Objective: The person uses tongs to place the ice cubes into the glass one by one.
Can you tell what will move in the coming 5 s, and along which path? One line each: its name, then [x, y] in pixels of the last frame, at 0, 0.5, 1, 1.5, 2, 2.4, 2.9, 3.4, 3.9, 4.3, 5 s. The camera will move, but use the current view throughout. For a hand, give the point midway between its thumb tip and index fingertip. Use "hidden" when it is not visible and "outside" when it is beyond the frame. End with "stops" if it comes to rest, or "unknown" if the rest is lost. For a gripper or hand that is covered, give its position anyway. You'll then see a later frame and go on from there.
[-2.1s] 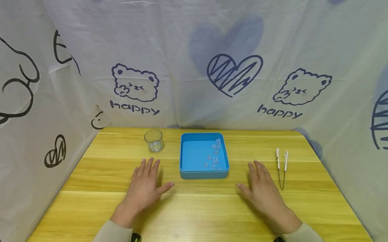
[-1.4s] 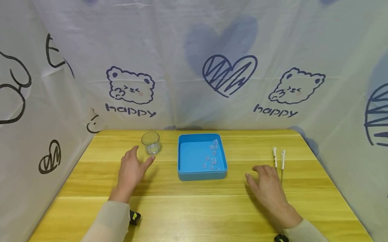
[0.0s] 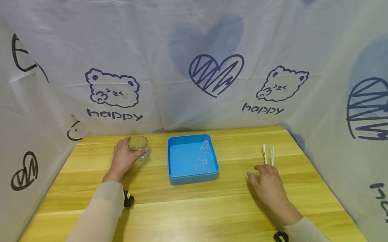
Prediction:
clear drinking glass: [139, 147] [138, 148] [138, 149] [138, 150] [138, 152] [139, 153] [140, 157] [145, 164] [152, 175] [159, 184] [174, 192]
right hand: [248, 168] [255, 166] [266, 168] stops

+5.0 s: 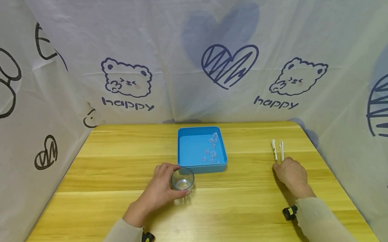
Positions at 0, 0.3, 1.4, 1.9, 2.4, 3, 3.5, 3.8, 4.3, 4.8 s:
clear drinking glass: [182, 182] [188, 185] [192, 187] stops
white-tipped tongs: [279, 154] [279, 154] [277, 154] [278, 154] [280, 156] [279, 153] [279, 151] [278, 149] [267, 146] [242, 147]
left hand: [184, 177] [189, 180] [194, 183] stops
right hand: [275, 165] [274, 165] [274, 165] [274, 165] [274, 166] [277, 161] [279, 159] [279, 157] [266, 151] [246, 151]

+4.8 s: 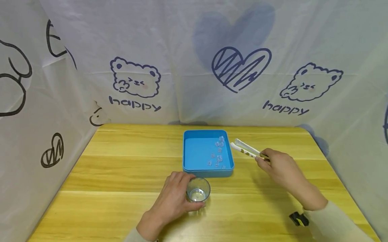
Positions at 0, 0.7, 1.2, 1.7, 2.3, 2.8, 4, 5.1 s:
white-tipped tongs: [250, 152] [238, 155] [234, 156] [236, 153] [235, 155] [231, 157] [229, 160] [227, 161]
right hand: [254, 157] [242, 160] [239, 159] [241, 158] [241, 160] [239, 162] [236, 165] [233, 163]

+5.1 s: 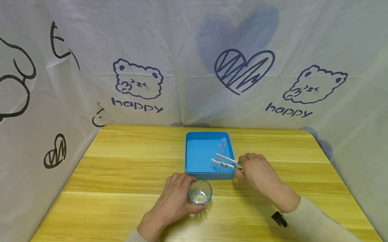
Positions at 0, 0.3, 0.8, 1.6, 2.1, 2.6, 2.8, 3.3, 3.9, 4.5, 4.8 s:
white-tipped tongs: [229, 163] [228, 165] [226, 166] [225, 166] [227, 165] [226, 174] [223, 178] [219, 186] stops
small clear ice cube: [212, 165] [212, 165] [212, 165] [212, 163] [211, 160] [207, 167] [202, 173] [199, 182] [199, 183] [197, 193] [197, 193]
right hand: [236, 165] [236, 168] [234, 169] [233, 170] [233, 168] [235, 176] [233, 180] [228, 187] stops

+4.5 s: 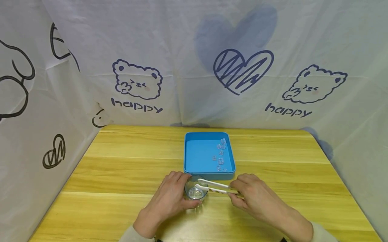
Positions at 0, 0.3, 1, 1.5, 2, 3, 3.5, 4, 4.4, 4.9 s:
white-tipped tongs: [218, 188] [218, 187] [231, 160] [232, 157] [229, 160] [227, 160] [227, 160] stops
right hand: [227, 189] [227, 187] [237, 164] [237, 161] [236, 165] [233, 164] [233, 165] stops

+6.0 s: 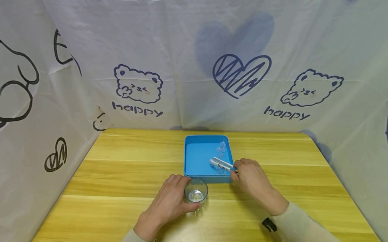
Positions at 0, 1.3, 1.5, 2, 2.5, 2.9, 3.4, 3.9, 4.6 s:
white-tipped tongs: [226, 165] [222, 173] [220, 180] [217, 188] [217, 188] [220, 183] [233, 166] [233, 164] [230, 167]
small clear ice cube: [213, 160] [203, 164] [200, 172] [198, 181] hidden hidden hidden hidden hidden
right hand: [232, 170] [230, 178] [227, 184] [225, 191] [225, 190] [226, 185] [238, 169] [240, 171] [237, 173]

